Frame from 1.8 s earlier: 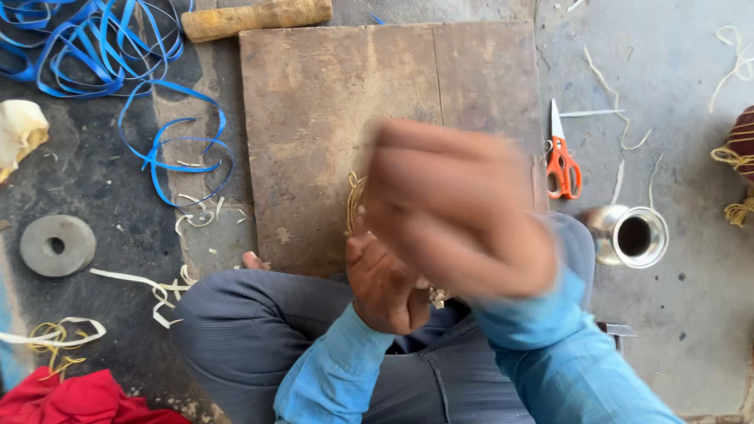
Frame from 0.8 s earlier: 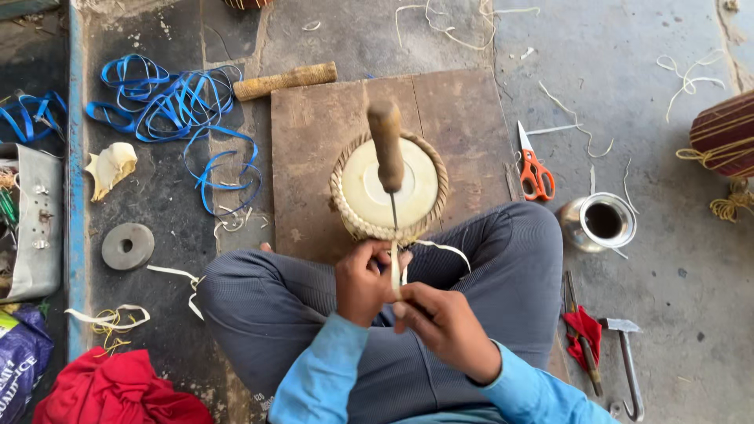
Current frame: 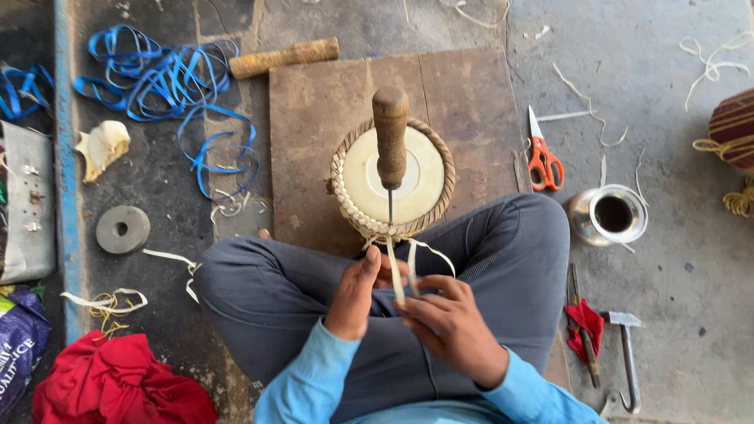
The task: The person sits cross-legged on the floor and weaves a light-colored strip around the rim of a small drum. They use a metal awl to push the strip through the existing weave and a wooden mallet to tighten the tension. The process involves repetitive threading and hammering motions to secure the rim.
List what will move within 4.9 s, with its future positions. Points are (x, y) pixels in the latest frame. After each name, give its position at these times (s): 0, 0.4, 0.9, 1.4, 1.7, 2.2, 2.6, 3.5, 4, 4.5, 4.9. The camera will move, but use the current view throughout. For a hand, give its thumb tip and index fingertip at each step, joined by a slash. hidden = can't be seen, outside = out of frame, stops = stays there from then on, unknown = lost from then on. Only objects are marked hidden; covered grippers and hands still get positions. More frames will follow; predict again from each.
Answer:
wooden-handled metal awl: (390, 147) (390, 147) (390, 147) (390, 147) (390, 147) (390, 147) (390, 147) (389, 129) (427, 96) (459, 329) (444, 361)
cream lacing strip: (397, 277) (386, 295) (427, 267) (372, 313) (369, 315) (372, 307) (376, 307) (394, 304) (387, 281) stops
left hand: (372, 248)/(395, 266) (370, 254)/(381, 264) (363, 260)/(377, 262) (410, 299)/(420, 288) (416, 283)/(416, 277) (373, 250)/(372, 246) (379, 245)/(378, 244) (394, 248)/(386, 241) (402, 234)/(413, 226) (401, 235)/(394, 216) (387, 232)/(391, 214)
right hand: (405, 322)/(399, 300) (409, 306)/(407, 303) (523, 279)/(520, 268) (431, 287)/(434, 279) (426, 285)/(428, 266) (428, 281)/(427, 262) (424, 289)/(421, 278) (368, 126)/(383, 69) (381, 102)/(395, 57) (454, 345)/(432, 316) (405, 233)/(408, 207)

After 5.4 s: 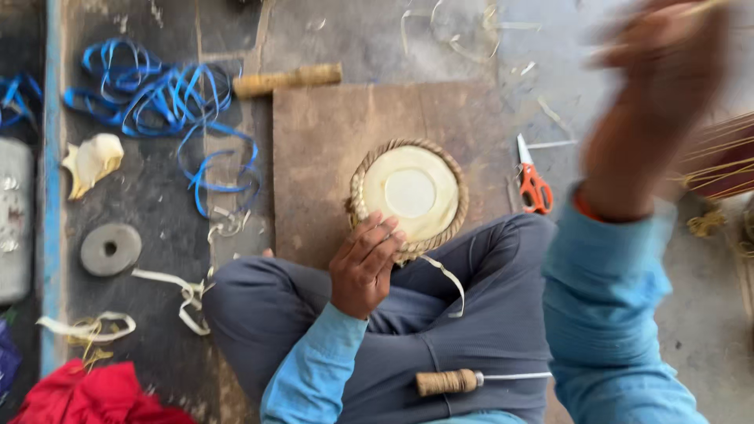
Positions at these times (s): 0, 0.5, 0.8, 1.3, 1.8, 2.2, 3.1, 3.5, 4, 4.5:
wooden-handled metal awl: (462, 382) (462, 382) (462, 382) (462, 382) (622, 316) outside (602, 172) (533, 140) (487, 114) (421, 77)
small drum with woven rim: (409, 197) (414, 188) (410, 187) (413, 190) (413, 189) (416, 188) (417, 182) (407, 180) (405, 183) (409, 195)
cream lacing strip: (705, 7) (424, 192) (449, 166) (427, 159) (412, 167) stops
left hand: (396, 246)/(403, 231) (396, 245)/(406, 227) (407, 247)/(406, 227) (406, 244)/(403, 231) (398, 243)/(392, 226) (398, 236)/(395, 223) (399, 232)/(392, 219) (423, 215)/(408, 191) (404, 200)/(410, 170) (401, 197)/(401, 187)
right hand: (616, 72)/(599, 61) (423, 242)/(418, 226) (429, 221)/(429, 214) (426, 207)/(433, 203) (494, 345)/(478, 336) (739, 254)/outside unknown

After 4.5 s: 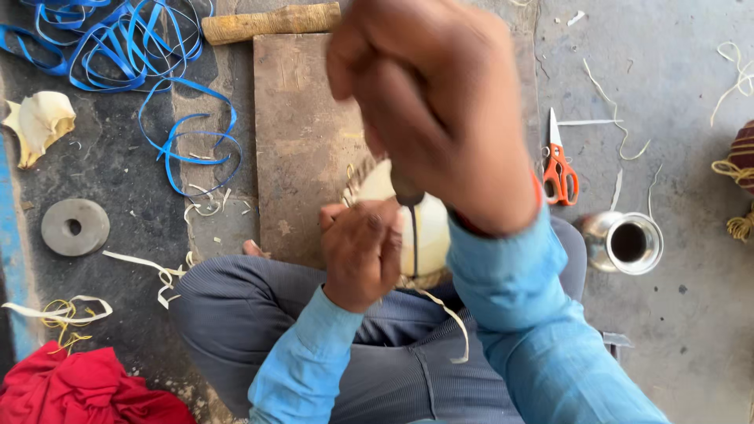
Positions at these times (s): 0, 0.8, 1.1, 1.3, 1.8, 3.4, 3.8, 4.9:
wooden-handled metal awl: (408, 177) (438, 231) (433, 237) (433, 237) (433, 237) (433, 237) (433, 237) (427, 177)
small drum with woven rim: (406, 224) (428, 230) (428, 230) (428, 230) (428, 230) (428, 230) (428, 230) (435, 224)
cream lacing strip: (454, 316) (454, 316) (437, 315) (421, 362) (392, 317) (406, 317) (410, 316) (439, 324)
left hand: (397, 222)/(398, 210) (384, 239)/(384, 222) (407, 318)/(406, 314) (397, 296)/(408, 295) (405, 301)/(403, 268) (395, 273)/(394, 266) (395, 270)/(395, 264) (411, 281)/(430, 266)
right hand: (380, 69)/(362, 113) (427, 125)/(418, 116) (448, 333)/(444, 326) (421, 355)/(415, 362) (423, 346)/(430, 338) unknown

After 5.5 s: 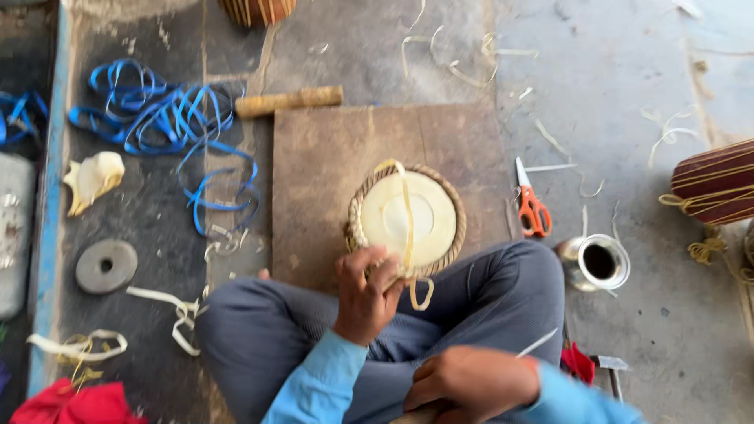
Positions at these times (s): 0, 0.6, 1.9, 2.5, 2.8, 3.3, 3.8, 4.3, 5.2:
wooden-handled metal awl: (434, 409) outside outside outside (465, 345) (532, 189) (395, 121) (411, 111) (588, 332)
cream lacing strip: (422, 297) (467, 243) (468, 221) (427, 185) stops
left hand: (410, 277)/(399, 259) (414, 289)/(411, 271) (425, 291)/(407, 288) (421, 245)/(398, 219) (428, 230)/(415, 218) (425, 216)/(422, 213) (420, 207)/(412, 203) (418, 211)/(409, 200) (432, 221)/(410, 189)
right hand: outside/(409, 409) (486, 226)/(471, 230) (446, 223)/(446, 217) outside/(413, 417) (480, 373)/(447, 327) (633, 182)/(579, 179) (415, 131)/(434, 100) (402, 169)/(419, 118) (616, 363)/(581, 328)

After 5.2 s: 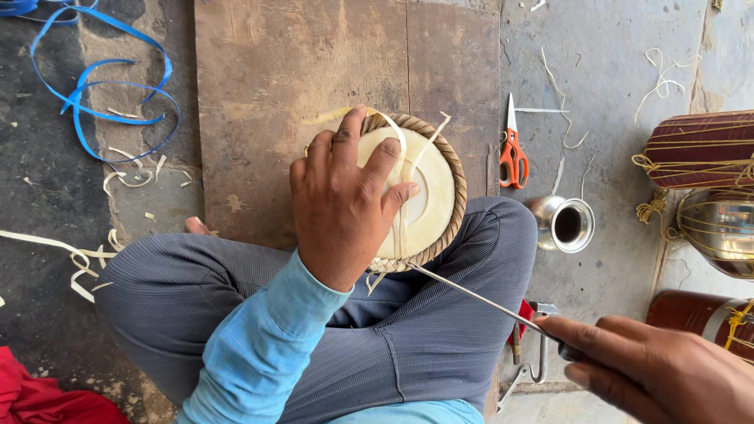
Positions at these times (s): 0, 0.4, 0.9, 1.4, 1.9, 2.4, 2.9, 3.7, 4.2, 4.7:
wooden-handled metal awl: (565, 347) (556, 352) (542, 348) (532, 350) (480, 352) (449, 367) (426, 353) (427, 362) (424, 381) (424, 381)
small drum with woven rim: (391, 192) (393, 186) (390, 192) (388, 187) (390, 196) (395, 192) (399, 207) (384, 202) stops
cream lacing strip: (396, 132) (396, 132) (396, 132) (396, 132) (396, 132) (396, 132) (405, 143) (397, 126) outside (493, 386)
left hand: (413, 190)/(392, 143) (416, 190)/(394, 145) (409, 190)/(388, 146) (409, 187)/(387, 143) (403, 186)/(382, 140) (403, 184)/(387, 138) (383, 160)/(388, 139) (370, 132)/(370, 117) (454, 344)/(496, 342) (423, 268)/(459, 260)
right hand: (578, 373)/(543, 321) (558, 370)/(532, 325) (530, 373)/(509, 322) (528, 371)/(499, 323) (465, 372)/(460, 327) (440, 358)/(425, 315) (429, 331)/(397, 305) (429, 337)/(392, 310) (470, 308)/(446, 306) (466, 326)/(444, 323)

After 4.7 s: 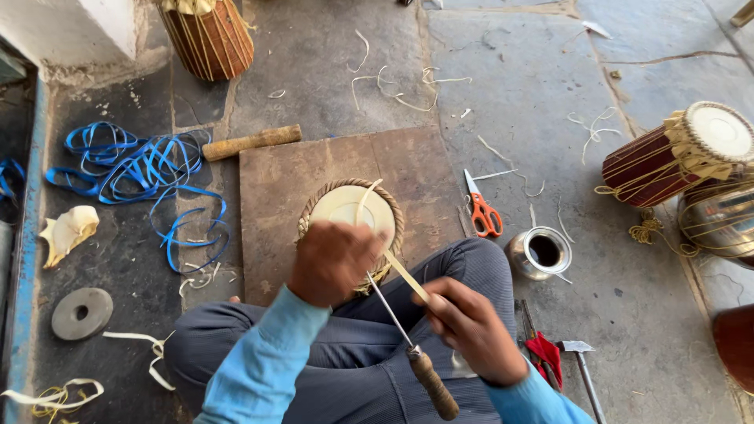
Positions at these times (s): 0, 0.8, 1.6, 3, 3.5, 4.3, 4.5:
wooden-handled metal awl: (424, 371) (424, 371) (420, 359) (421, 364) (476, 407) (441, 405) (441, 405)
cream lacing strip: (404, 274) (330, 281) (293, 201) (311, 310) (387, 294) (433, 354) (385, 341)
left hand: (375, 244)/(386, 227) (396, 286)/(397, 281) (342, 246)/(332, 255) (375, 272)/(360, 266) (365, 271)/(359, 261) (360, 283)/(346, 264) (366, 274)/(354, 252)
right hand: (438, 305)/(424, 309) (408, 299)/(413, 261) (397, 345)/(388, 321) (412, 346)/(385, 335) outside/(445, 402) (533, 401)/(539, 405) (471, 347)/(456, 336)

